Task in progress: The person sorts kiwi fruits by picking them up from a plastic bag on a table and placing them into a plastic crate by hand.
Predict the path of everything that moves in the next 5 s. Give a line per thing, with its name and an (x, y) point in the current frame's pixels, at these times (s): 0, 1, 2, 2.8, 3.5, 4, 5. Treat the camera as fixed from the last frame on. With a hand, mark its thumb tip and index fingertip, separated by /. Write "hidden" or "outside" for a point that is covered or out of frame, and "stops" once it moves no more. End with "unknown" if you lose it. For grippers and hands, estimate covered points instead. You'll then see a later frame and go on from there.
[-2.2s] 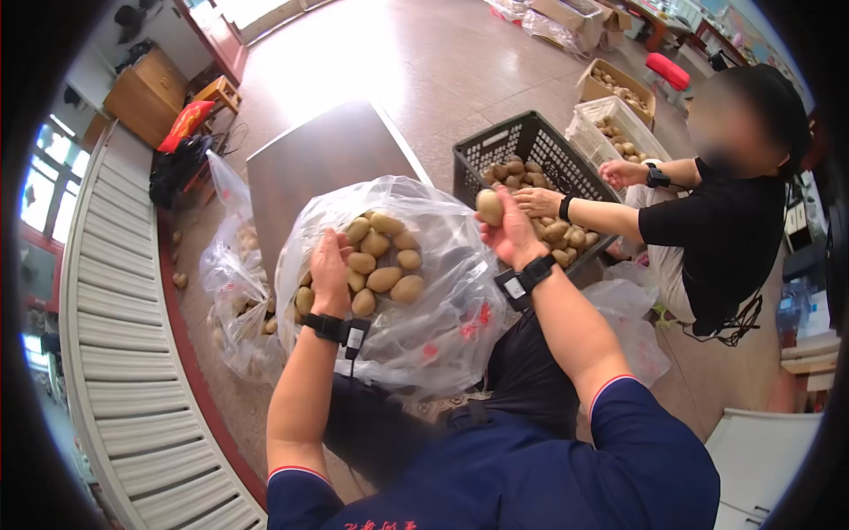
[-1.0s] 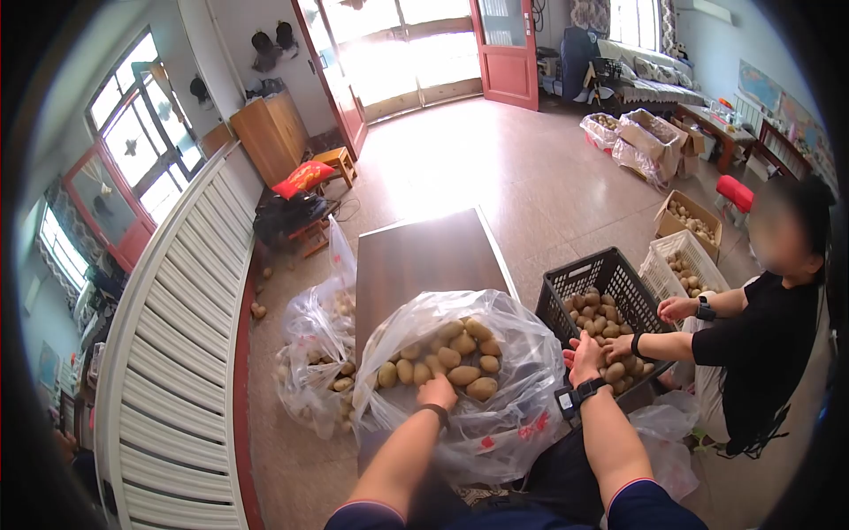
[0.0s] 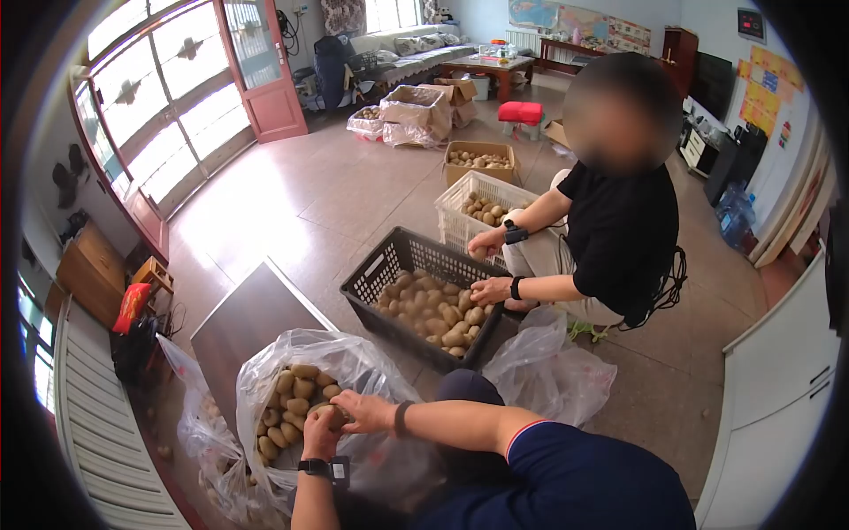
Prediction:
brown kiwi: (330, 417) (401, 318) hidden hidden hidden hidden hidden
left hand: (329, 410)/(331, 405) (315, 412)/(305, 406) (326, 423)/(312, 415) (322, 411)/(322, 415) (328, 399)/(342, 398) (335, 400)/(342, 403) (338, 402)/(342, 405)
right hand: (345, 430)/(333, 401) (391, 310)/(394, 314) (427, 313)/(419, 320) (368, 334)/(374, 329) (343, 421)/(327, 398) (345, 419)/(332, 396) (345, 421)/(340, 401)

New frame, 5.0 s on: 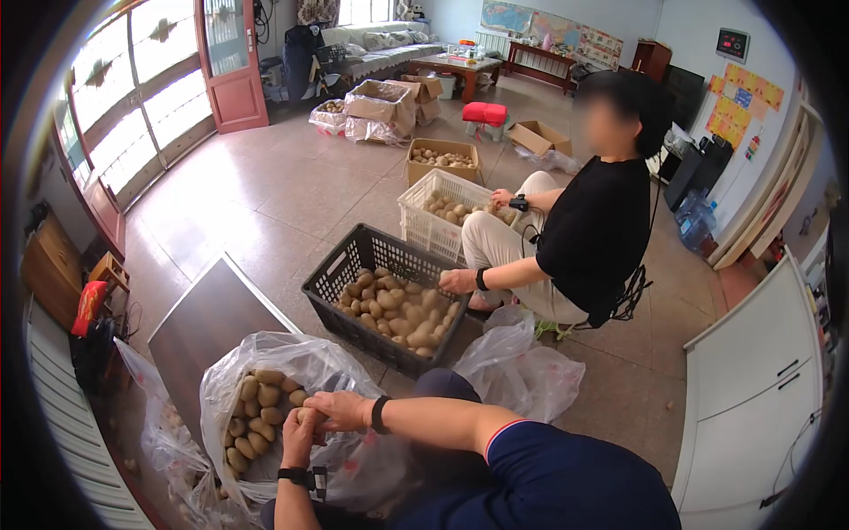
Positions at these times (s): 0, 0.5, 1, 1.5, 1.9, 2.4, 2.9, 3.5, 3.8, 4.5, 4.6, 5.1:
oval brown kiwi: hidden (308, 419) (307, 420) (306, 417) (313, 385) (339, 319) (379, 313) hidden hidden hidden hidden hidden
plump brown kiwi: (310, 422) (310, 422) (310, 422) (310, 422) (310, 422) (310, 418) (313, 417) (300, 418) (296, 412) (304, 409) (304, 408) hidden
left hand: (311, 411)/(314, 413) (317, 419)/(314, 414) (315, 418)/(314, 418) (315, 416)/(314, 416) (280, 416)/(286, 419) (312, 425)/(296, 414) (322, 427)/(304, 410) (305, 418)/(294, 418) (290, 413)/(298, 408) (304, 410)/(309, 406) (307, 410)/(312, 405) (321, 412)/(325, 410)
right hand: (320, 430)/(312, 409) (321, 430)/(309, 409) (320, 432)/(309, 410) (317, 429)/(304, 411) (311, 394)/(314, 385) (338, 311)/(335, 320) (374, 303)/(373, 317) (382, 312)/(382, 320) (390, 310)/(385, 319) (321, 371)/(316, 351) (318, 406)/(299, 381) (329, 428)/(302, 406)

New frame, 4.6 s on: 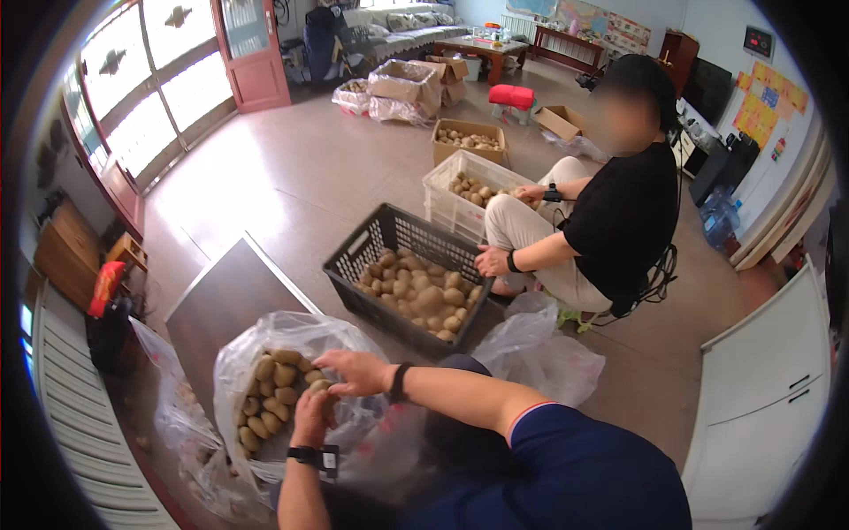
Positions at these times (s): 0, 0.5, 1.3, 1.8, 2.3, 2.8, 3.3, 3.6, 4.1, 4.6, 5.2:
plump brown kiwi: (320, 390) hidden hidden (328, 398) (350, 316) (405, 302) hidden hidden hidden hidden hidden
brown kiwi: hidden hidden hidden hidden hidden (284, 396) hidden hidden hidden (297, 397) (314, 410)
left hand: (322, 392)/(328, 387) (336, 395)/(341, 393) (330, 394)/(337, 394) (334, 394)/(341, 402) (300, 393)/(293, 390) (286, 404)/(278, 389) (295, 408)/(291, 399) (305, 411)/(300, 401) (314, 413)/(303, 403) (297, 402)/(293, 391) (313, 399)/(324, 392)
right hand: (333, 389)/(315, 363) (344, 411)/(317, 389) (337, 413)/(321, 389) (341, 411)/(324, 391) (346, 319)/(353, 319) (399, 295)/(402, 298) (383, 299)/(378, 293) (316, 448)/(291, 448) outside outside (327, 416)/(308, 406)

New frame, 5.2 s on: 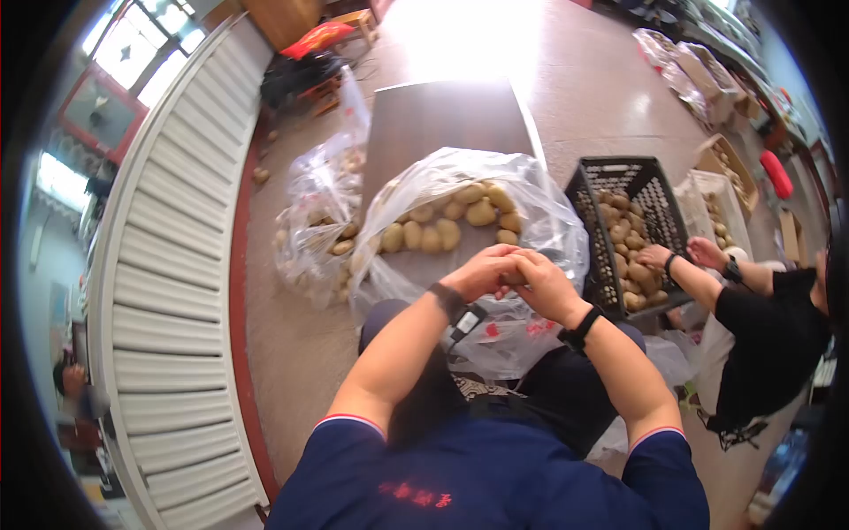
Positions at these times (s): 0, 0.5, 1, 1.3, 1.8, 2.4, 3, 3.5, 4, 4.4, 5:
brown kiwi: (511, 269) (611, 221) (629, 253) hidden hidden hidden hidden hidden hidden hidden hidden
oblong brown kiwi: (447, 233) (447, 233) (448, 231) (453, 232) hidden hidden (582, 225) (630, 251) (624, 256) hidden hidden
tan kiwi: (430, 240) (430, 240) (430, 240) (430, 240) (430, 240) (430, 240) (430, 240) hidden hidden hidden (510, 241)
left hand: (522, 260)/(531, 262) (476, 231)/(480, 231) (445, 228)/(438, 216) (454, 234)/(446, 218) (478, 269)/(467, 254) (542, 280)/(551, 269) (495, 239)/(490, 235) (455, 238)/(440, 223) (454, 247)/(443, 229) (459, 258)/(460, 241) (511, 239)/(512, 238)
right hand: (517, 284)/(511, 262) (611, 210)/(607, 216) (634, 237)/(629, 248) (634, 248)/(627, 256) (608, 238)/(606, 240) (531, 285)/(522, 266) (580, 230)/(581, 227) (641, 242)/(628, 251) (638, 247)/(630, 252) (621, 235)/(614, 241) (572, 243)/(575, 225)

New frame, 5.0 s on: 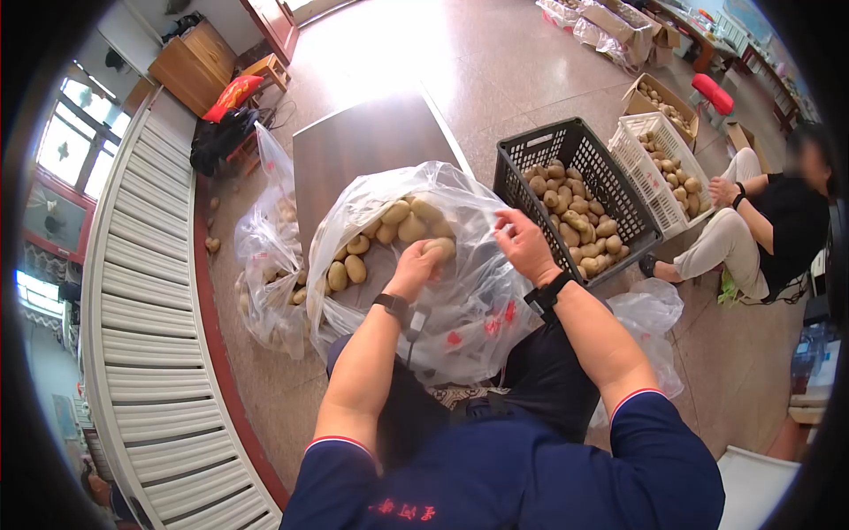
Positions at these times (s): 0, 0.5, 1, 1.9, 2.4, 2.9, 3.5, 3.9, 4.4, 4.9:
tan kiwi: (442, 249) (466, 259) (580, 209) hidden hidden hidden hidden hidden hidden hidden
clear plastic bag with red print: (418, 269) (418, 269) (418, 269) (418, 269) (417, 275) (418, 275) (406, 270) (407, 266) (417, 271) (410, 285)
left hand: (440, 248)/(443, 246) (454, 252)/(467, 263) (469, 300)/(449, 286) (359, 269)/(353, 270) (319, 301)/(311, 302) (313, 302)/(312, 306) (291, 243)/(297, 244) (288, 237)/(303, 234) (311, 245)/(319, 246) (276, 279)/(269, 281)
right hand: (498, 235)/(497, 216) (469, 276)/(462, 249) (579, 205)/(568, 213) (451, 350)/(435, 322) (459, 336)/(461, 335) (458, 339)/(461, 336) (458, 342)/(461, 338) (459, 353)/(460, 349) (465, 368)/(464, 366) (446, 359)/(445, 346)

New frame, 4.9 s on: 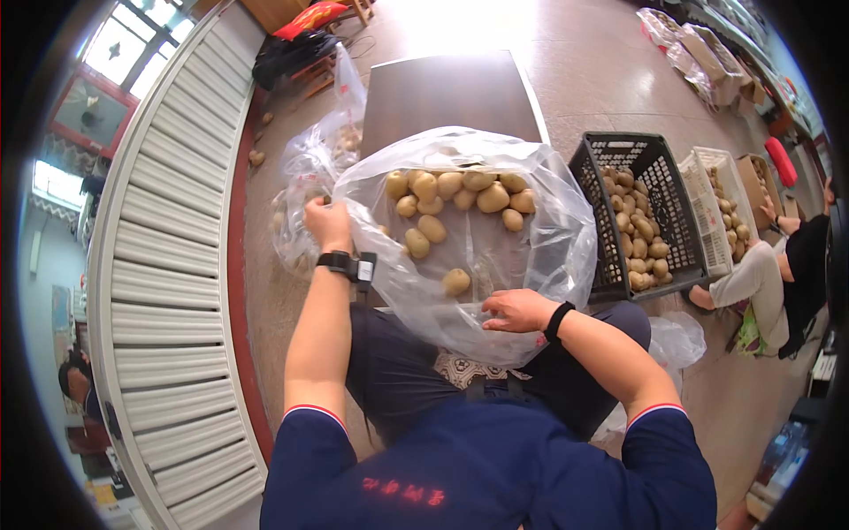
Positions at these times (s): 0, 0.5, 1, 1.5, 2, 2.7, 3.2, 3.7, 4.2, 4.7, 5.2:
round tan kiwi: (455, 281) (455, 281) (455, 281) (455, 281) (455, 281) (466, 264) (491, 274) (562, 209) (633, 228) (641, 242) hidden
left hand: (330, 202)/(321, 202) (395, 252)/(383, 246) (377, 240)/(373, 226) (382, 290)/(381, 285) (478, 255)/(480, 253) (473, 267)/(466, 253) (508, 277)/(506, 268) (443, 216)/(443, 215) (407, 227)/(404, 225) (385, 226)/(375, 215) (382, 237)/(373, 224)
right hand: (489, 330)/(490, 316) (502, 291)/(499, 273) (497, 267)/(497, 246) (511, 272)/(513, 254) (512, 271)/(514, 252) (504, 283)/(504, 259) (500, 297)/(494, 268) (563, 203)/(560, 211) (634, 217)/(625, 228) (644, 233)/(639, 238) (629, 215)/(625, 220)

